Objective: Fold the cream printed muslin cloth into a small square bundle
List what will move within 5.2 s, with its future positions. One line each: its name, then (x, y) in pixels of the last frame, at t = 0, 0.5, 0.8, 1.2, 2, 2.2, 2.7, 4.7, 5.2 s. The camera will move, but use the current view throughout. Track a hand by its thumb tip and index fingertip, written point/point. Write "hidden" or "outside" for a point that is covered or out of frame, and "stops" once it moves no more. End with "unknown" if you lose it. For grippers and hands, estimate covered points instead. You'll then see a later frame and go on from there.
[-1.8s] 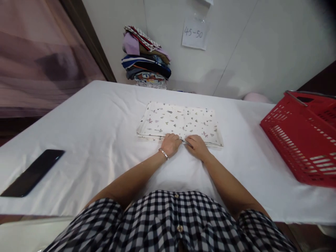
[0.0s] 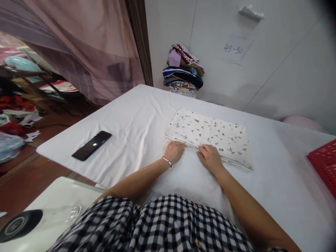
cream printed muslin cloth: (209, 134) (209, 135) (209, 135) (210, 136) (211, 137) (211, 137) (211, 137) (202, 131) (201, 131)
left hand: (183, 148)/(183, 149) (166, 138)/(163, 139) (168, 137)/(166, 138) (166, 137)/(164, 134) (168, 137)/(166, 133) (167, 137)/(166, 133) (167, 136)/(167, 133) (165, 132)/(165, 130) (164, 132)/(163, 130)
right hand: (198, 152)/(197, 149) (184, 146)/(185, 144) (185, 144)/(184, 143) (185, 144)/(184, 144) (171, 129)/(170, 132) (171, 134)/(170, 136) (170, 131)/(168, 134) (260, 172)/(257, 167) (249, 160)/(254, 165)

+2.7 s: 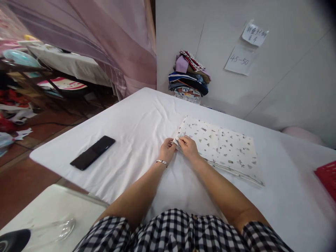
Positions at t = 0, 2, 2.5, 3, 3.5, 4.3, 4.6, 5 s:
cream printed muslin cloth: (218, 146) (209, 140) (207, 140) (203, 139) (210, 143) (212, 148) stops
right hand: (179, 140)/(177, 142) (273, 188)/(268, 182) (260, 174)/(266, 181) (255, 176)/(262, 183) (262, 177)/(268, 182) (243, 169)/(240, 160) (239, 171)/(237, 162) (238, 149)/(239, 142)

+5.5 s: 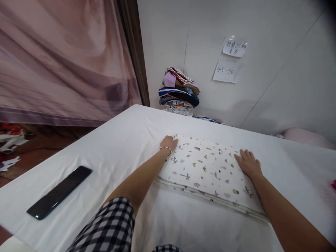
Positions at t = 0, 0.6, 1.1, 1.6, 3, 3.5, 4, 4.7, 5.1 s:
left hand: (177, 139)/(173, 140) (184, 136)/(179, 133) (182, 132)/(181, 129) (176, 135)/(179, 134) (177, 132)/(174, 134) (179, 137)/(174, 139) unknown
right hand: (237, 155)/(240, 151) (236, 155)/(241, 151) (237, 155)/(240, 151) (236, 155)/(240, 151) (236, 155)/(240, 151) (236, 155)/(240, 151) (237, 155)/(241, 150) (231, 156)/(232, 150) (208, 176)/(206, 163)

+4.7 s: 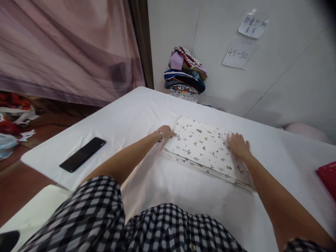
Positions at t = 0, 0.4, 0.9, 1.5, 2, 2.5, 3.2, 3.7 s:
left hand: (177, 136)/(171, 135) (173, 137)/(168, 139) (171, 142)/(164, 146) (169, 148)/(161, 151) (170, 145)/(161, 149) (174, 143)/(172, 141) (180, 145)/(180, 137) (192, 133)/(188, 125)
right hand: (228, 140)/(230, 136) (205, 154)/(205, 144) (188, 164)/(185, 153) (180, 157)/(177, 160) (177, 154)/(176, 155) (174, 157)/(173, 157) (231, 166)/(233, 158) (234, 152)/(237, 145)

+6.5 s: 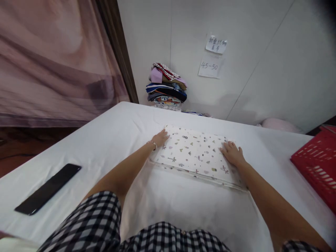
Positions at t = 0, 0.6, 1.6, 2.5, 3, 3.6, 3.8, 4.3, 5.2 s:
left hand: (168, 137)/(168, 133) (159, 163)/(162, 161) (164, 166)/(166, 162) (178, 169)/(179, 159) (172, 162)/(173, 155) (157, 153)/(153, 147) (157, 153)/(153, 146) (156, 153)/(152, 147) (156, 158)/(154, 158)
right hand: (221, 149)/(223, 144) (206, 171)/(203, 167) (197, 174)/(194, 172) (214, 178)/(210, 174) (257, 189)/(252, 185) (245, 181)/(252, 188) (242, 181)/(250, 188) (244, 182)/(250, 189) (242, 183)/(247, 187)

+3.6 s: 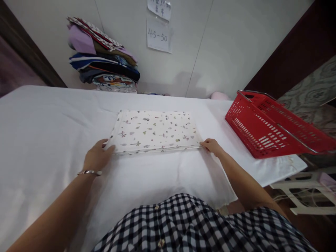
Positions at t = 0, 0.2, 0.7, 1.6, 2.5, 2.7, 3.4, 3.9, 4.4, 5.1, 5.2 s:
cream printed muslin cloth: (157, 130) (157, 130) (156, 132) (160, 134) (161, 139) (159, 139) (159, 139) (159, 139) (160, 140) (157, 139) (157, 139)
left hand: (114, 145)/(107, 140) (114, 145)/(107, 140) (113, 146)/(106, 141) (114, 151)/(112, 152) (116, 155)/(110, 150) (132, 146)/(125, 135) (135, 127)/(129, 120) (120, 117)/(118, 118) (118, 117)/(116, 119) (137, 122)/(131, 116) (137, 121)/(131, 116)
right hand: (200, 143)/(204, 145) (198, 143)/(203, 146) (199, 144)/(203, 147) (198, 144)/(202, 146) (206, 146)/(204, 143) (191, 140)/(190, 132) (179, 128)/(180, 121) (180, 128)/(182, 122) (179, 127)/(182, 122) (177, 122)/(180, 117) (177, 119)/(180, 114)

